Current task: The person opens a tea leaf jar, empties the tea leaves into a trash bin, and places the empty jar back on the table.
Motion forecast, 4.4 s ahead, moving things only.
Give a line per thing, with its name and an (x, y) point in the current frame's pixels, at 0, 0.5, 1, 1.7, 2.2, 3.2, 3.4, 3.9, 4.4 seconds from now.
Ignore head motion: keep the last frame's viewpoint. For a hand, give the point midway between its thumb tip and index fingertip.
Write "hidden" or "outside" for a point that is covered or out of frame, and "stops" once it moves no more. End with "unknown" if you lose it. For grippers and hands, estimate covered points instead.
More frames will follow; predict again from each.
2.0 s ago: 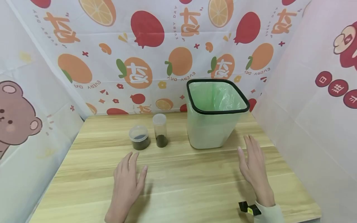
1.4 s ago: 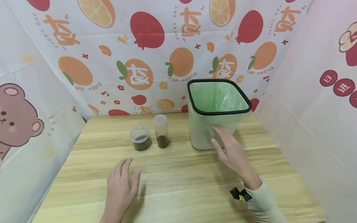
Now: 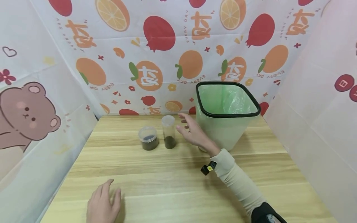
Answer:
tall clear tea jar: (169, 133) (168, 133) (168, 133) (169, 134) (172, 132) (173, 131) (173, 133) (174, 137) (177, 141)
small translucent jar lid: (168, 120) (168, 120) (168, 121) (170, 119) (174, 117) (178, 116) (178, 119) (180, 124) (185, 127)
left hand: (106, 186) (96, 193) (92, 193) (96, 185) (103, 176) (132, 156) (140, 153) (154, 148) (164, 146)
right hand: (167, 120) (158, 122) (156, 122) (158, 120) (162, 117) (165, 117) (166, 119) (168, 125) (172, 128)

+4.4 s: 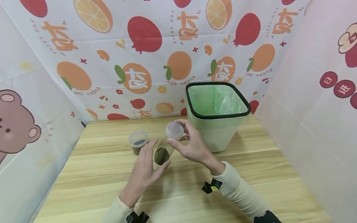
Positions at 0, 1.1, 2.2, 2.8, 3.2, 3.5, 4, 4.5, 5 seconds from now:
tall clear tea jar: (167, 146) (170, 153) (171, 156) (169, 158) (168, 157) (168, 158) (170, 159) stops
small translucent jar lid: (175, 130) (177, 139) (182, 145) (178, 149) (178, 150) (179, 151) (183, 154) stops
left hand: (154, 151) (160, 155) (161, 159) (161, 160) (158, 160) stops
right hand: (161, 132) (163, 141) (167, 146) (161, 151) (162, 153) (163, 154) (165, 156) (166, 147) (171, 149)

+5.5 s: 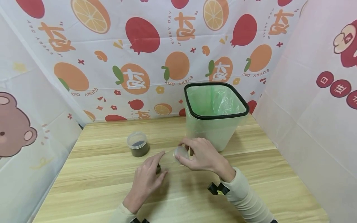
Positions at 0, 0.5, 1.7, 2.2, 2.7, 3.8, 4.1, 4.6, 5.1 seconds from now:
tall clear tea jar: (168, 160) (167, 160) (167, 158) (167, 158) (167, 158) (166, 157) (166, 155) (161, 147) (159, 131)
small translucent jar lid: (181, 154) (180, 154) (198, 150) (215, 152) (228, 156) (233, 162) stops
left hand: (155, 163) (154, 162) (151, 162) (151, 162) (152, 162) (152, 161) (151, 160) (147, 150) (146, 134)
right hand: (169, 153) (168, 156) (186, 152) (203, 154) (216, 157) (222, 162) (224, 156) (230, 148) (236, 141)

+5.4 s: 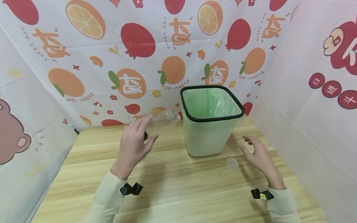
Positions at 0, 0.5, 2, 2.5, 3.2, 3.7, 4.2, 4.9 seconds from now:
tall clear tea jar: (160, 124) (165, 111) (183, 101) (182, 100) (182, 99) stops
left hand: (145, 126) (152, 113) (167, 100) (166, 98) (168, 98) (171, 99) (173, 98) (175, 96)
right hand: (234, 142) (233, 144) (228, 147) (228, 147) (229, 148) (231, 147) (231, 146) (240, 135)

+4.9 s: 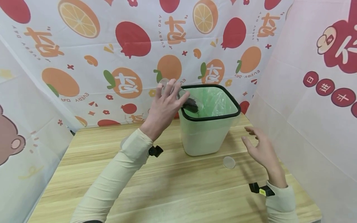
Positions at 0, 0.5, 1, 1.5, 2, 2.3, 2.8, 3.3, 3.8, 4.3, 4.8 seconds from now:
tall clear tea jar: (179, 97) (181, 96) (183, 97) (185, 97) (184, 97) (184, 97) (186, 97) (186, 96) (193, 92) (201, 94) (204, 92)
left hand: (171, 96) (173, 96) (174, 97) (178, 97) (177, 97) (177, 97) (179, 97) (181, 98) (170, 104) (135, 142) (128, 153)
right hand: (236, 134) (235, 131) (236, 131) (236, 130) (235, 130) (235, 128) (218, 113) (183, 106) (182, 103) (186, 101) (186, 102)

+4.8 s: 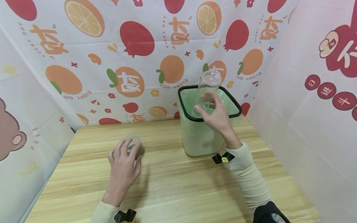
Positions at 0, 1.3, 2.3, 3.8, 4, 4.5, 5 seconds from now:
tall clear tea jar: (207, 92) (199, 97) (201, 100) (181, 127) (181, 128) (177, 132) (174, 140)
left hand: (130, 151) (123, 157) (122, 154) (151, 126) (155, 128) (160, 133) (161, 138)
right hand: (189, 102) (188, 106) (188, 101) (175, 114) (173, 117) (169, 124) (165, 129)

